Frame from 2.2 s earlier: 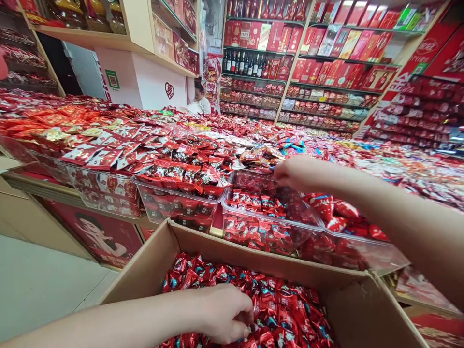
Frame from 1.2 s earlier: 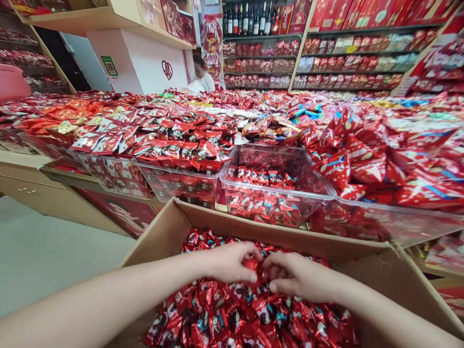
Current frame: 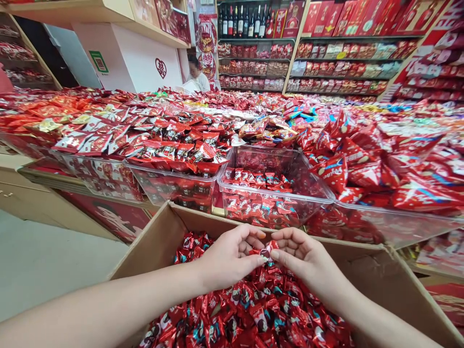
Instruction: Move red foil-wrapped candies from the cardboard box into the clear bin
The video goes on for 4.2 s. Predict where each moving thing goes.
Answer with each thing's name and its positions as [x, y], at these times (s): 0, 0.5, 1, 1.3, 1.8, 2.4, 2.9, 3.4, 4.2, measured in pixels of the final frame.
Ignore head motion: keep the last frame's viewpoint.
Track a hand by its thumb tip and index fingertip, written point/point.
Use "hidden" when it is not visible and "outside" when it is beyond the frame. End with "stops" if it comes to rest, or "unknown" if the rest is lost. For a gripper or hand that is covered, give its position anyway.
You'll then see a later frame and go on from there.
red foil-wrapped candy: [268, 250] [268, 150] hidden hidden hidden hidden hidden hidden hidden
left hand: [267, 260]/[267, 239] [253, 293]/[267, 290] [240, 304]/[245, 302] [239, 309]/[241, 303] [226, 304]/[231, 302] [218, 334]/[216, 327] [215, 341]/[228, 310] [241, 319]/[244, 303] [268, 295]/[266, 272]
right hand: [272, 250]/[273, 239] [271, 152]/[264, 144] [248, 163]/[250, 162] [253, 170]/[257, 168] [246, 175]/[250, 175] [262, 302]/[264, 303] [284, 339]/[267, 291] [285, 318]/[270, 305] [264, 274]/[260, 263]

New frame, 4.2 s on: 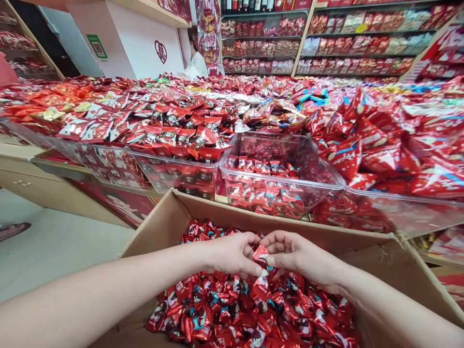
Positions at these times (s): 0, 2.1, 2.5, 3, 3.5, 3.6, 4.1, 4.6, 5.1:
red foil-wrapped candy: hidden hidden [253, 266] [252, 263] [255, 236] [253, 230] [261, 247] [266, 270] [276, 150]
left hand: [269, 279]/[268, 257] [263, 261]/[270, 274] [252, 292]/[269, 268] [254, 279]/[275, 269] [257, 257]/[264, 226] [260, 249]/[261, 217] [266, 261]/[265, 214] [256, 271]/[271, 232] [265, 269]/[271, 266]
right hand: [265, 259]/[262, 249] [275, 248]/[263, 252] [271, 138]/[268, 140] unknown

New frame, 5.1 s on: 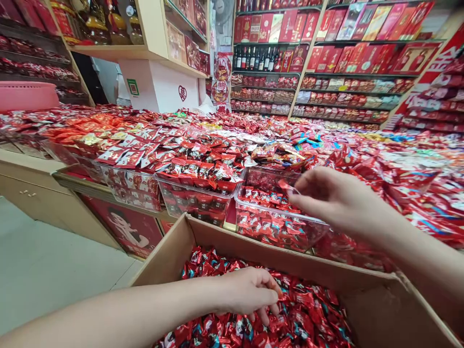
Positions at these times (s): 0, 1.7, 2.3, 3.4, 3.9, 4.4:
red foil-wrapped candy: hidden [268, 345] [274, 274] [281, 262] [251, 198] hidden
left hand: [277, 303]/[282, 300] outside [272, 301]/[274, 311] [292, 317]/[277, 334] [286, 323]/[269, 336] [283, 327]/[259, 335]

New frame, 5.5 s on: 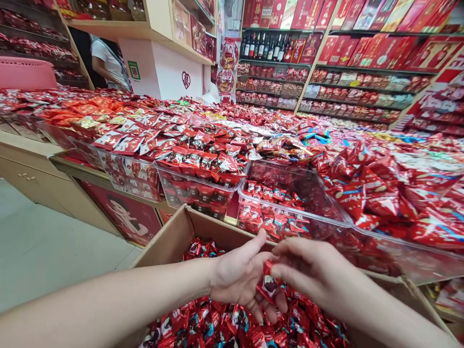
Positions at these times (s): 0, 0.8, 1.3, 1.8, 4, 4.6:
red foil-wrapped candy: [268, 281] [282, 275] [275, 199] hidden hidden hidden
left hand: [263, 233]/[294, 276] [297, 308]/[285, 285] outside/[284, 326] outside/[280, 346] outside/[230, 342] [273, 312]/[271, 287]
right hand: [275, 266]/[276, 271] [300, 273]/[303, 278] [272, 202]/[280, 200] [270, 226]/[280, 227] [294, 342]/[277, 308] [287, 305]/[277, 298]

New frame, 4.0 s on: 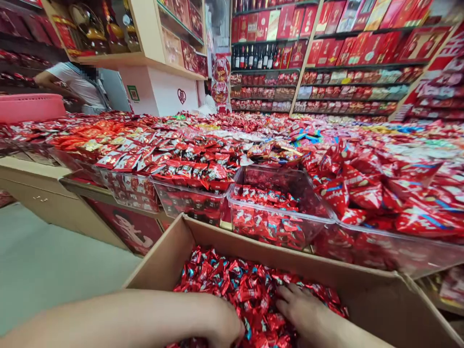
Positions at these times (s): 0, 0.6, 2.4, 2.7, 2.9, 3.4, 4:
red foil-wrapped candy: hidden [265, 292] [265, 292] [268, 290] [267, 295] [276, 278] [281, 274]
left hand: outside [268, 313]/[268, 290] [269, 318]/[274, 294] [270, 305]/[275, 297] [267, 310]/[273, 300] [275, 295]/[286, 278] [286, 279]/[280, 282]
right hand: [297, 346]/[278, 312] [285, 308]/[275, 300] unknown

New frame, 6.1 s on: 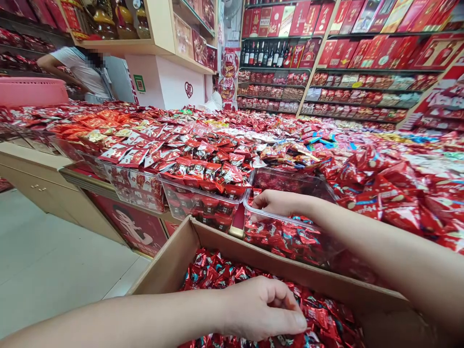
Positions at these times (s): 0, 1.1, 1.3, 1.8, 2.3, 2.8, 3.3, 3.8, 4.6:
red foil-wrapped candy: hidden hidden hidden [295, 289] [299, 326] [306, 192] hidden hidden hidden
left hand: [308, 326]/[303, 327] [303, 340]/[302, 334] [304, 345]/[302, 336] [287, 295]/[293, 274] [299, 345]/[298, 289] [290, 317]/[299, 292] outside/[308, 345] [290, 347]/[298, 340] outside
right hand: [253, 220]/[256, 218] [258, 210]/[258, 207] [255, 220]/[259, 214] [262, 198]/[259, 198] [304, 347]/[288, 340] [306, 207]/[304, 197] [294, 215]/[292, 215] [292, 209]/[292, 209] [304, 210]/[303, 217]

